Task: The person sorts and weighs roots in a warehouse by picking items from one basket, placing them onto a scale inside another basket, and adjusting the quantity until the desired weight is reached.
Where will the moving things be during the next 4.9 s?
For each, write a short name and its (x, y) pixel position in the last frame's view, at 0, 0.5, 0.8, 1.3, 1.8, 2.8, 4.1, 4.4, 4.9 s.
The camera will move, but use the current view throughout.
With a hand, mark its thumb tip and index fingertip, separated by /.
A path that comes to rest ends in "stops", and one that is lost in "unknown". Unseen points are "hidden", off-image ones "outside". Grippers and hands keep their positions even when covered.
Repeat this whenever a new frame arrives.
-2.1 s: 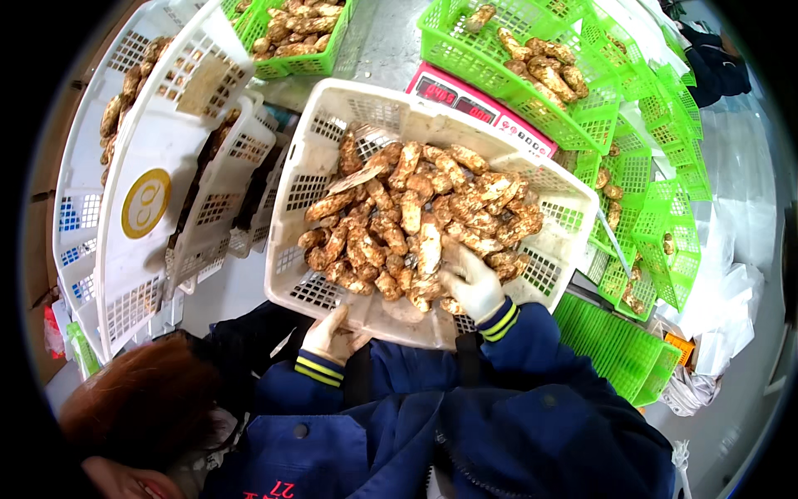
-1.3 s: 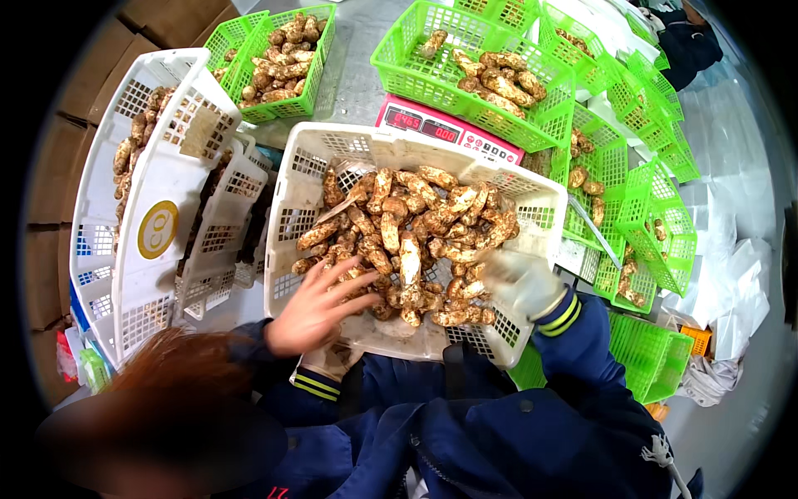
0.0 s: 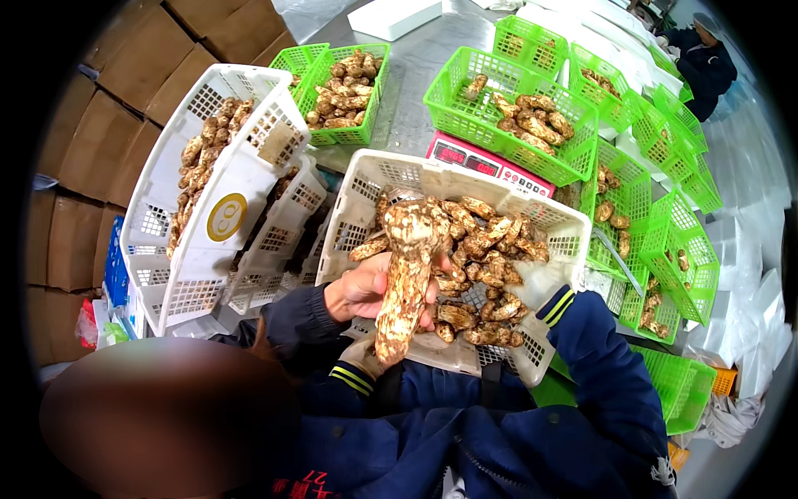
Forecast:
white plastic basket of mushrooms: (449, 259) (447, 262) (445, 255) (433, 257) (434, 251) (450, 258) (451, 262) stops
large long matsutake mushroom: (407, 274) (407, 274) (407, 274) (407, 274) (380, 275) (455, 275) (451, 282) (451, 288) (451, 288)
left hand: (373, 278)/(444, 265) (349, 272)/(397, 254) (340, 255)/(365, 245) (317, 307)/(367, 295) (349, 283)/(388, 282) (378, 329)/(385, 332) stops
right hand: (509, 285)/(522, 270) (481, 318)/(493, 302) (485, 316)/(498, 298) (395, 310)/(383, 259) (392, 251)/(380, 215) (468, 248)/(430, 258) (458, 303)/(445, 269) (504, 240)/(482, 211) (470, 344)/(464, 321)

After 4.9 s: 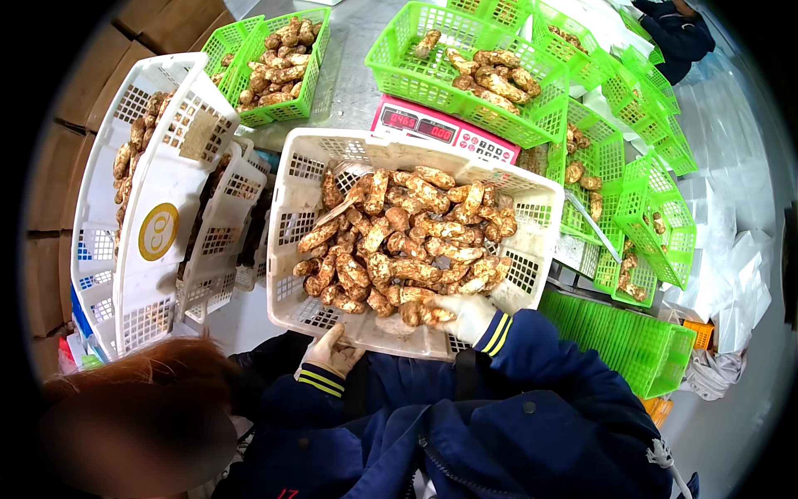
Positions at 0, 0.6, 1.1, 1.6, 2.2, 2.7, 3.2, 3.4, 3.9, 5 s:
thick brown-capped matsutake mushroom: hidden hidden hidden hidden (475, 248) (448, 263) (457, 282) (452, 282) (472, 272) (467, 199)
right hand: (438, 326)/(429, 302) (483, 263)/(486, 243) (472, 267)/(483, 252) (484, 246)/(475, 232) (483, 267)/(476, 233) (467, 261)/(435, 243) (454, 295)/(439, 272) (474, 272)/(430, 264) (492, 252)/(442, 260) (439, 309)/(441, 275)

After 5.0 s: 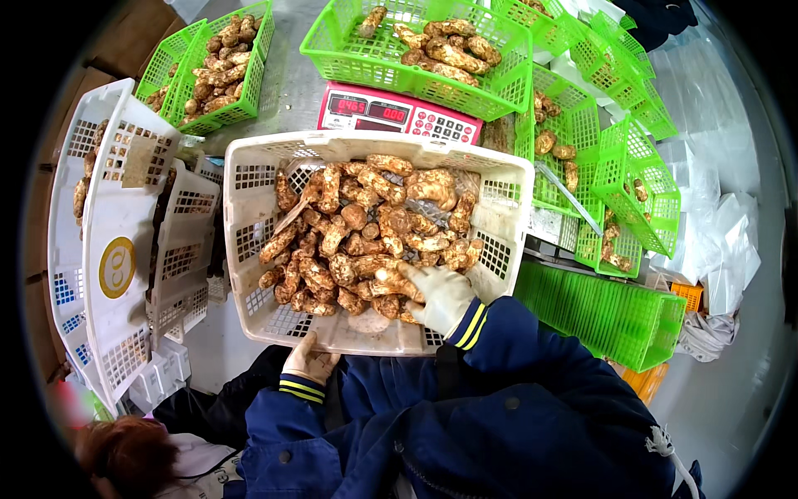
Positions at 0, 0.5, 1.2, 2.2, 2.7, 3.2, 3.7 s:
pale mottled matsutake mushroom: (463, 212) (460, 211) (438, 215) (433, 214) (433, 214) hidden hidden
left hand: (310, 333)/(319, 332) (312, 332)/(323, 331) (314, 331)/(322, 329) (314, 327)/(322, 326) (315, 328)/(322, 329) (350, 327)/(351, 321) (338, 312)/(344, 315)
right hand: (411, 303)/(410, 266) (461, 227)/(473, 202) (449, 230)/(449, 192) (461, 218)/(453, 208) (456, 271)/(452, 259) (479, 285)/(481, 275) (465, 271)/(469, 248)

